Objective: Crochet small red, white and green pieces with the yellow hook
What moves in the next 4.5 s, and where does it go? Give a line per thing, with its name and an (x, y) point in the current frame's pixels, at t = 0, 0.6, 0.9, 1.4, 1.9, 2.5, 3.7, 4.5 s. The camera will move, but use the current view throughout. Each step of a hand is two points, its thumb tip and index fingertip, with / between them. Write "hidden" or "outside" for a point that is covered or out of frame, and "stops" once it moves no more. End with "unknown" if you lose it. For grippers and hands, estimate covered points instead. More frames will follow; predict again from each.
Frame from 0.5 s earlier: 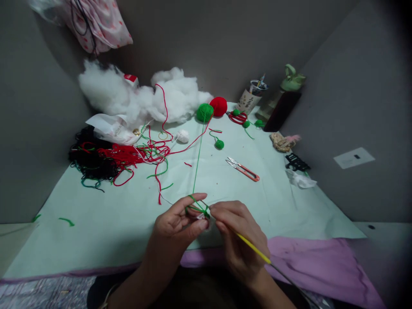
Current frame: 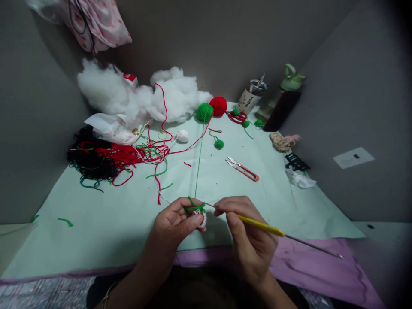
yellow-handled crochet hook: (263, 226) (261, 233) (262, 233) (256, 245) (248, 210) (251, 204) (237, 289) (235, 281)
left hand: (205, 213)/(202, 207) (204, 212)/(202, 207) (204, 213)/(205, 208) (207, 215)/(205, 204) (205, 213)/(202, 197) (204, 212)/(205, 200) (206, 216)/(200, 192) (194, 211)/(198, 205)
right hand: (230, 215)/(220, 211) (228, 220)/(215, 216) (228, 219)/(216, 217) (219, 220)/(208, 215) (228, 209)/(217, 210) (234, 204)/(224, 210) (209, 233)/(197, 230) (207, 232)/(199, 227)

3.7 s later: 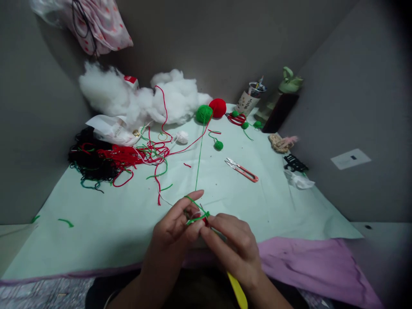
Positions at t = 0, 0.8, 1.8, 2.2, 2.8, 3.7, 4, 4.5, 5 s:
yellow-handled crochet hook: (237, 288) (234, 281) (246, 261) (229, 278) (241, 218) (240, 204) (244, 199) (255, 238) (257, 228)
small red, white and green crochet piece: (205, 220) (204, 214) (204, 214) (205, 219) (202, 220) (200, 215) (199, 218) (199, 215) (193, 214)
left hand: (206, 217)/(200, 193) (194, 212)/(198, 206) (201, 218)/(197, 196) (208, 217)/(204, 192) (206, 217)/(202, 194) (204, 216)/(202, 197) (202, 212)/(204, 197) (203, 210)/(201, 194) (196, 208)/(197, 193)
right hand: (209, 234)/(197, 231) (207, 232)/(199, 228) (219, 231)/(203, 223) (202, 232)/(190, 229) (216, 210)/(209, 211) (220, 204)/(211, 206) (228, 200)/(219, 209) (221, 223)/(208, 221) (229, 220)/(216, 216)

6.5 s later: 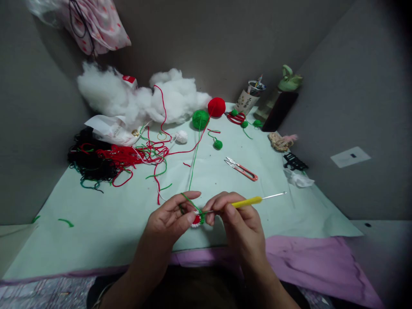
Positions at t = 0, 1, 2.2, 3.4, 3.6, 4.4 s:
yellow-handled crochet hook: (246, 203) (258, 211) (261, 221) (239, 216) (236, 224) (194, 225)
small red, white and green crochet piece: (197, 219) (212, 219) (198, 218) (200, 220) (196, 221) (190, 212)
left hand: (199, 211)/(197, 195) (195, 213)/(198, 189) (199, 210)/(195, 191) (201, 211)/(197, 210) (200, 207)/(195, 211) (189, 199)/(182, 202)
right hand: (226, 203)/(216, 209) (235, 210)/(225, 215) (234, 217)/(223, 218) (211, 212)/(201, 210) (205, 219)/(196, 211) (200, 211)/(197, 212)

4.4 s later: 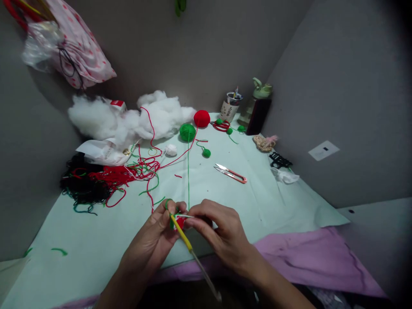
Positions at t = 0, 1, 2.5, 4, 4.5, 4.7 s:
yellow-handled crochet hook: (182, 234) (159, 208) (184, 274) (185, 255) (197, 222) (216, 214)
small red, white and green crochet piece: (178, 222) (150, 211) (152, 245) (154, 242) (172, 213) (185, 224)
orange thread snips: (231, 174) (224, 170) (170, 247) (180, 231) (235, 173) (235, 173)
left hand: (176, 210)/(170, 213) (153, 198)/(148, 204) (164, 217)/(148, 230) (161, 217)/(151, 227) (174, 200)/(169, 205) (190, 208)/(181, 214)
right hand: (187, 219)/(185, 221) (232, 176)/(226, 177) (174, 252)/(166, 260) (187, 236)/(180, 246) (199, 214)/(195, 190) (200, 220)/(191, 211)

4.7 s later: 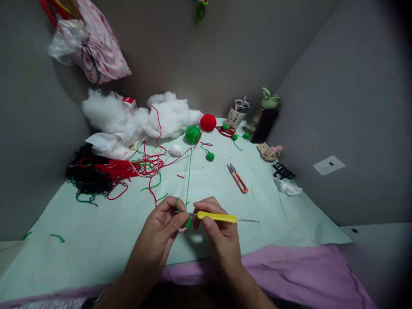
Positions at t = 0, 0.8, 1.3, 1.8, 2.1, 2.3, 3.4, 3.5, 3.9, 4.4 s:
yellow-handled crochet hook: (218, 217) (243, 249) outside outside (234, 248) (223, 223) (267, 217) (267, 218) (285, 225) (288, 220)
small red, white and green crochet piece: (185, 223) (200, 252) outside outside (194, 256) (188, 233) (221, 211) (221, 212) (236, 213) (239, 210)
left hand: (192, 208)/(182, 213) (203, 254)/(189, 207) outside/(195, 239) (208, 278)/(206, 239) unknown
right hand: (201, 221)/(192, 211) (204, 243)/(208, 241) outside (220, 298)/(206, 299) (193, 270)/(185, 267) (199, 230)/(187, 228) (230, 205)/(226, 209) (235, 209)/(228, 210) (242, 211)/(246, 215) (260, 211)/(253, 210)

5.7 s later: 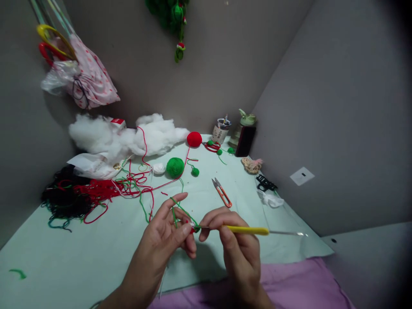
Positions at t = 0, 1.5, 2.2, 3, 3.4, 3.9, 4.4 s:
yellow-handled crochet hook: (247, 230) (244, 226) (227, 278) (226, 253) (229, 223) (237, 230) (236, 253)
small red, white and green crochet piece: (193, 228) (194, 232) (184, 229) (187, 229) (190, 229) (186, 230) (184, 226)
left hand: (195, 216)/(186, 194) (191, 221)/(186, 202) (187, 224)/(175, 198) (186, 217)/(188, 203) (190, 222)/(187, 200) (186, 221)/(183, 201) (185, 220)/(184, 201)
right hand: (223, 226)/(209, 230) (224, 226)/(211, 234) (193, 244)/(182, 236) (202, 231)/(191, 226) (207, 220)/(198, 221) (213, 226)/(199, 234) (206, 236)/(192, 230)

